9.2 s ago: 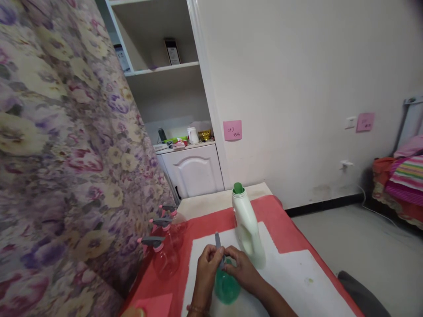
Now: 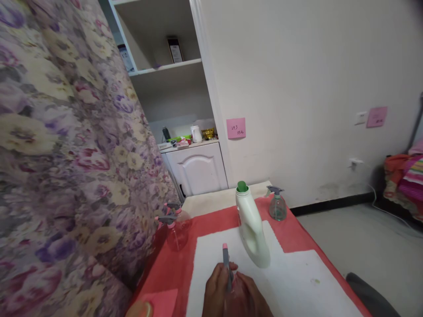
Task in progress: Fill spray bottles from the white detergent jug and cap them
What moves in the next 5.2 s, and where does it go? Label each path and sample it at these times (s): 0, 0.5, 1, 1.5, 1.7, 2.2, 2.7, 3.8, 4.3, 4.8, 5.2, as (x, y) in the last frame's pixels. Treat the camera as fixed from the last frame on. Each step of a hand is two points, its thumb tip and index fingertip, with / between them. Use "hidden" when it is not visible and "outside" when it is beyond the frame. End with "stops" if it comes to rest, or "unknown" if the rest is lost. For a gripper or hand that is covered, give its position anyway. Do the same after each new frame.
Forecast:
grey and pink spray head: (227, 263) (227, 262) (226, 262) (227, 263) (228, 261) (229, 262) (228, 261) (229, 262) (230, 265) (223, 262) (213, 258)
left hand: (226, 264)/(236, 269) (229, 266)/(233, 263) (229, 266)/(231, 263) (232, 263)/(233, 269) (230, 263)/(231, 263) (233, 263)/(234, 268) (232, 263)/(232, 265) (231, 262)/(235, 262) (233, 282)/(232, 267) (235, 276)/(227, 267) (222, 270)/(216, 257)
right hand: (237, 287)/(236, 276) (226, 284)/(230, 274) (225, 278)/(226, 277) (226, 277)/(229, 275) (228, 277)/(227, 277) (226, 286)/(229, 273) (227, 278)/(228, 269) (228, 291)/(226, 272) outside/(232, 271) outside/(236, 271) outside/(236, 272)

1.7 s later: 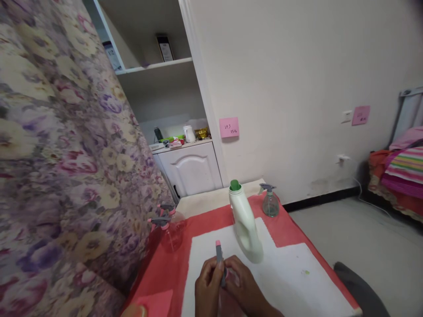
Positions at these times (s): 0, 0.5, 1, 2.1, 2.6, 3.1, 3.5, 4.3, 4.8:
grey and pink spray head: (221, 261) (222, 261) (222, 261) (222, 261) (224, 264) (217, 262) (206, 259) (176, 274) (203, 268)
left hand: (223, 262)/(224, 262) (225, 262)/(227, 266) (224, 262)/(225, 264) (224, 261)/(228, 261) (226, 281)/(225, 266) (228, 275)/(221, 266) (214, 269)/(209, 257) (192, 274)/(189, 260) (197, 281)/(204, 269)
right hand: (221, 276)/(220, 276) (219, 285)/(222, 272) (220, 276)/(221, 268) (221, 290)/(219, 272) outside/(226, 270) outside/(229, 270) outside/(230, 271) (232, 316)/(231, 270) (231, 306)/(231, 273)

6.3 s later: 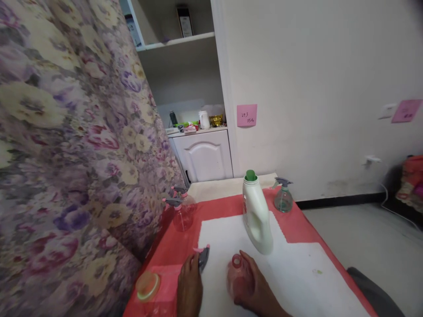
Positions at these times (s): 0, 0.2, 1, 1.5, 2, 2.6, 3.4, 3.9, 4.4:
pink translucent bottle: (240, 277) (236, 270) (231, 262) stops
white detergent jug: (256, 214) (256, 214) (256, 214) (256, 216) (265, 216) (297, 251) (284, 265) (291, 263) (291, 262)
left hand: (192, 269)/(199, 254) (192, 270)/(198, 254) (190, 274)/(195, 256) (189, 276)/(194, 258) (190, 276)/(194, 259) (213, 269)/(211, 254) (234, 266)/(228, 243) stops
right hand: (236, 291)/(240, 253) (234, 282)/(238, 247) (258, 249)/(258, 236) (255, 222)/(257, 219) (269, 217)/(274, 222) (300, 245)/(304, 246) (279, 265)/(266, 246) (278, 254)/(259, 235) (276, 250)/(256, 230)

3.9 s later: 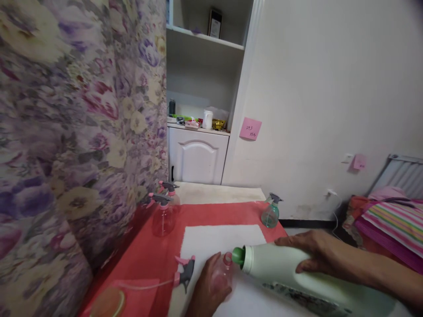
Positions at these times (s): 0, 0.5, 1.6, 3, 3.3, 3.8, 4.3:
white detergent jug: (307, 279) (309, 277) (305, 268) stops
right hand: (297, 269)/(275, 247) (295, 264)/(273, 242) (293, 261)/(270, 238) stops

